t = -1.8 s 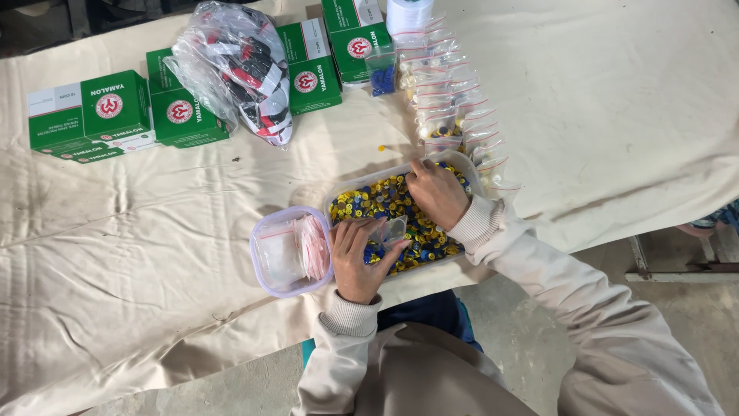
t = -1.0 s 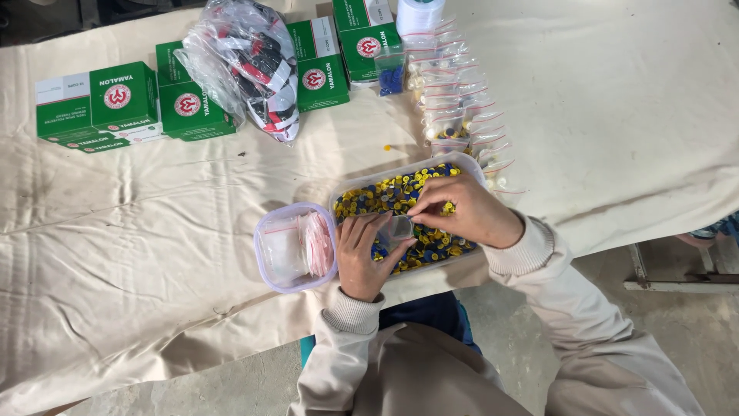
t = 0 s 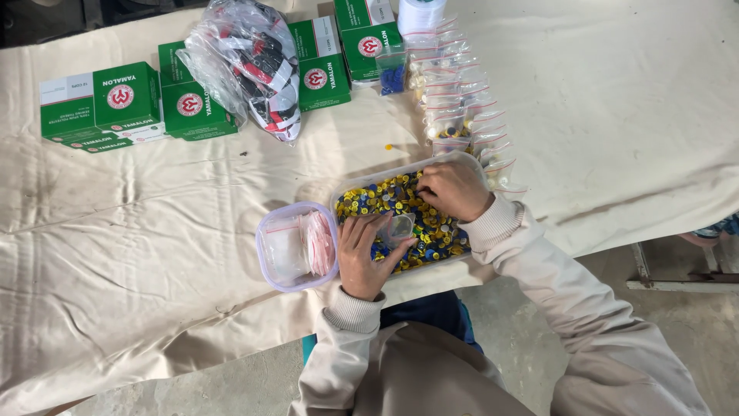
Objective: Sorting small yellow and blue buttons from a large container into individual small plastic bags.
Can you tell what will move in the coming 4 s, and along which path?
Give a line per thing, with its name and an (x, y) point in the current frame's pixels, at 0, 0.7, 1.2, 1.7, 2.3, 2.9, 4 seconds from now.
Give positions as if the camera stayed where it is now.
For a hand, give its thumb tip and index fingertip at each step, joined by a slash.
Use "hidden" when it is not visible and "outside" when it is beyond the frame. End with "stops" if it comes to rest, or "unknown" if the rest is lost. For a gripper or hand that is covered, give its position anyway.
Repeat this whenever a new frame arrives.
left hand: (411, 236)/(391, 216) (407, 235)/(387, 216) (400, 233)/(376, 217) (401, 232)/(375, 217) (402, 234)/(378, 217) (401, 232)/(378, 218) (409, 234)/(387, 213)
right hand: (419, 191)/(426, 193) (407, 198)/(405, 195) (410, 189)/(412, 189) (421, 185)/(425, 188) (418, 179)/(415, 180) (416, 190)/(416, 187) (420, 200)/(419, 194)

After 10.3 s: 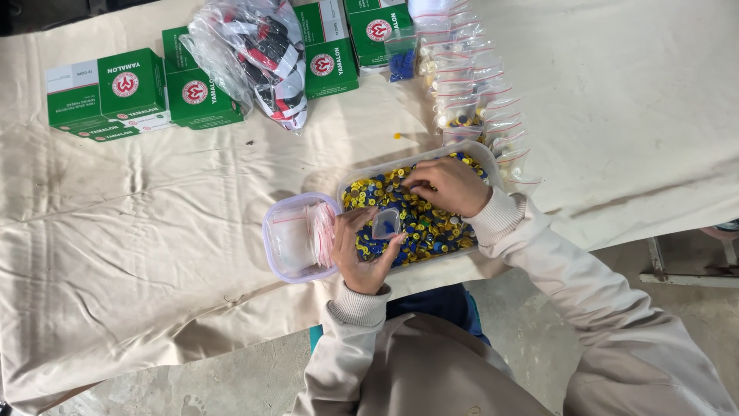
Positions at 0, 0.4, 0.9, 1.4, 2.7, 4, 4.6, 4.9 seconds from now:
left hand: (404, 229)/(375, 211) (402, 230)/(374, 213) (402, 227)/(376, 210) (411, 224)/(389, 206) (406, 223)/(383, 203) (410, 227)/(388, 203) (405, 226)/(378, 204) (404, 226)/(376, 203)
right hand: (412, 188)/(413, 193) (397, 210)/(393, 205) (400, 204)/(400, 204) (415, 207)/(409, 207) (437, 226)/(433, 221) (430, 216)/(431, 212) (416, 209)/(411, 211) (406, 192)/(406, 198)

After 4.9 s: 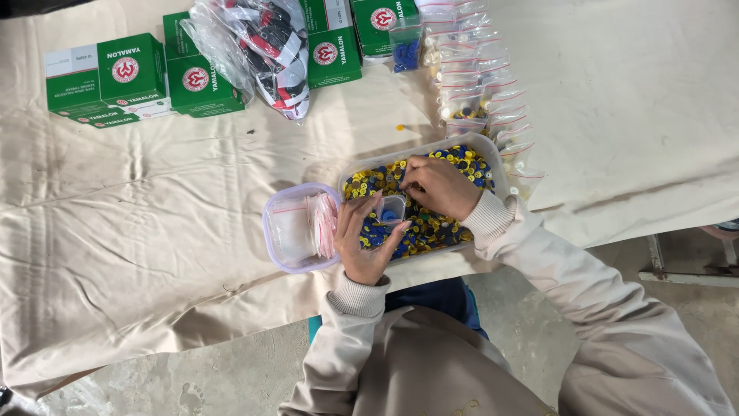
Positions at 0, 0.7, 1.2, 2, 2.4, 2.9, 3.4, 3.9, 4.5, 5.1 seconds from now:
small clear zip bag: (390, 209) (391, 209) (396, 211) (393, 210) (388, 211) (389, 210) (391, 211) (392, 211) (391, 210) (374, 212)
left hand: (406, 218)/(379, 195) (407, 219)/(380, 195) (412, 218)/(389, 197) (409, 216)/(385, 199) (404, 217)/(378, 198) (404, 218)/(378, 200) (407, 218)/(382, 199) (408, 218)/(386, 198) (407, 217)/(383, 197) (392, 220)/(364, 199)
right hand: (409, 185)/(408, 191) (405, 190)/(409, 189) (424, 180)/(424, 180) (412, 195)/(410, 188) (409, 179)/(406, 174) (403, 181)/(407, 180) (426, 180)/(422, 176) (433, 180)/(434, 172) (410, 183)/(405, 174) (388, 202)/(383, 200)

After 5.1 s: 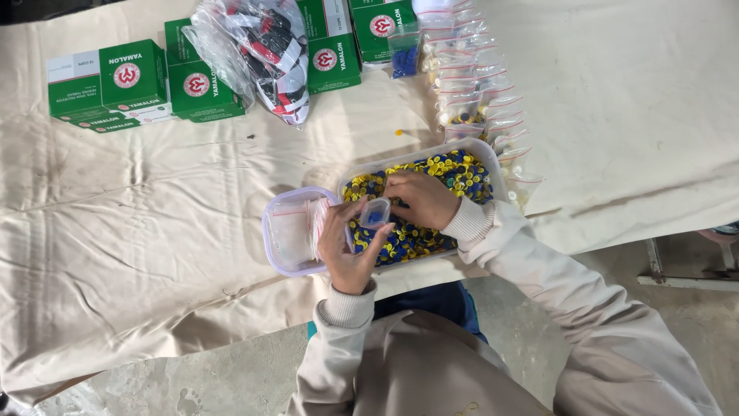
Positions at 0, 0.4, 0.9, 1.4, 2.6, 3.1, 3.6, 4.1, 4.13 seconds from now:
small clear zip bag: (374, 214) (353, 211) (385, 208) (413, 219) (397, 219) (338, 219) (317, 234) (338, 221) (337, 222)
left hand: (392, 221)/(364, 200) (372, 218)/(344, 197) (401, 217)/(379, 191) (427, 228)/(412, 201) (410, 224)/(390, 206) (360, 226)/(326, 200) (342, 241)/(301, 216) (357, 227)/(326, 208) (356, 227)/(326, 208)
right hand: (387, 204)/(383, 202) (388, 208)/(392, 207) (445, 172)/(447, 162) (463, 180)/(459, 169) (449, 197)/(447, 186) (381, 268)/(384, 260) (380, 266)/(389, 271) (386, 240)/(388, 234) (386, 240)/(388, 235)

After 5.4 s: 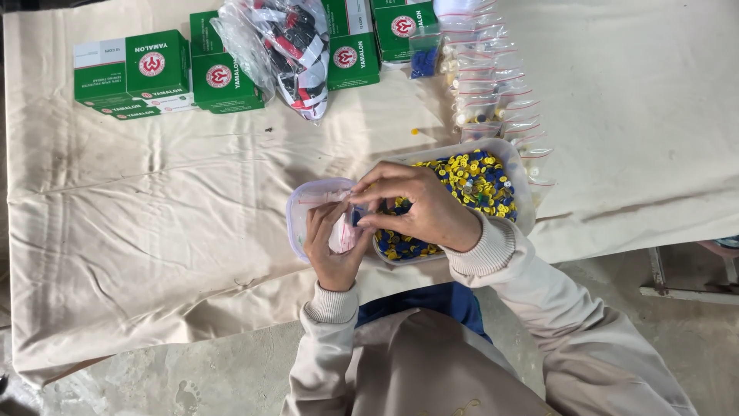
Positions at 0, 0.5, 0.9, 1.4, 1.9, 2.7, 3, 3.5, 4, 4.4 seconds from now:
small blue button: hidden hidden hidden hidden hidden (402, 219) (385, 208) hidden hidden hidden
right hand: (359, 218)/(352, 205) (397, 235)/(396, 228) (397, 215)/(396, 207) (383, 220)/(382, 215) (383, 242)/(385, 237) (407, 225)/(403, 217) (390, 210)/(386, 203) (377, 204)/(373, 200) (411, 193)/(408, 188) (397, 220)/(395, 215)

